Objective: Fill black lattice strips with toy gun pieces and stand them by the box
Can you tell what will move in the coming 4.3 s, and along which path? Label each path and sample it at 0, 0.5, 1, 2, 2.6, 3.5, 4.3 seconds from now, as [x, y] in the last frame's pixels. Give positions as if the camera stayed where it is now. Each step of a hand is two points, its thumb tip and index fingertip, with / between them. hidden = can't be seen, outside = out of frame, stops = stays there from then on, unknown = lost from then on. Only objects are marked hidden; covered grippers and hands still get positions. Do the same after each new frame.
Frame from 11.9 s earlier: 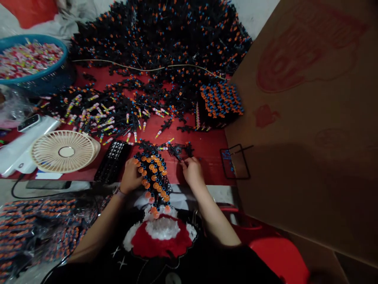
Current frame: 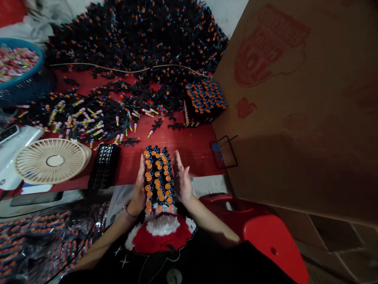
lattice strip filled with toy guns: [159, 180] [173, 174] [211, 137] [210, 134] [214, 137] [214, 133] [210, 124]
right hand: [186, 165]/[175, 148] [188, 166]/[177, 151] [239, 139]/[225, 130] [193, 158]/[193, 148] [202, 154]/[202, 159] [200, 151]/[200, 156] [198, 145]/[200, 145]

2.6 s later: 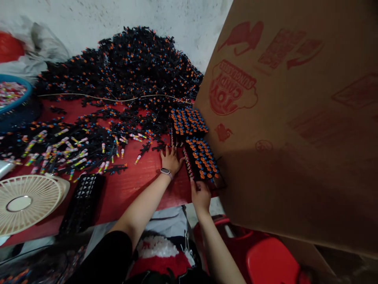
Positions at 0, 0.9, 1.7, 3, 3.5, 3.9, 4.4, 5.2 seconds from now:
lattice strip filled with toy guns: [201, 161] [201, 157] [196, 149] stops
black lattice strip: hidden hidden hidden [128, 199] [133, 203] [135, 209] [141, 213] [140, 210]
black toy gun with orange cap: hidden hidden hidden [151, 171] [152, 173] [123, 179] [130, 184] [121, 196]
left hand: [184, 157]/[178, 146] [186, 161]/[187, 148] [176, 177]/[177, 163] [137, 217]/[135, 205] [139, 211]/[139, 201] stops
right hand: [192, 179]/[193, 184] [190, 176]/[191, 181] [188, 169]/[190, 169] [149, 171]/[153, 164] [143, 181]/[150, 175] [111, 195]/[125, 180] [110, 195]/[120, 194] [124, 193]/[124, 192]

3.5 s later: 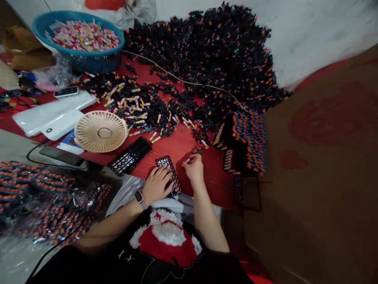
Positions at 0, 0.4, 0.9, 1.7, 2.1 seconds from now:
black lattice strip: [168, 174] [168, 179] [171, 185] [171, 181] [172, 177]
black toy gun with orange cap: [193, 158] [170, 150] [173, 157] [163, 162] [162, 161]
right hand: [182, 160]/[189, 158] [157, 158]/[170, 151] [156, 157]/[161, 160] [167, 161]/[167, 160] [239, 184]/[239, 181]

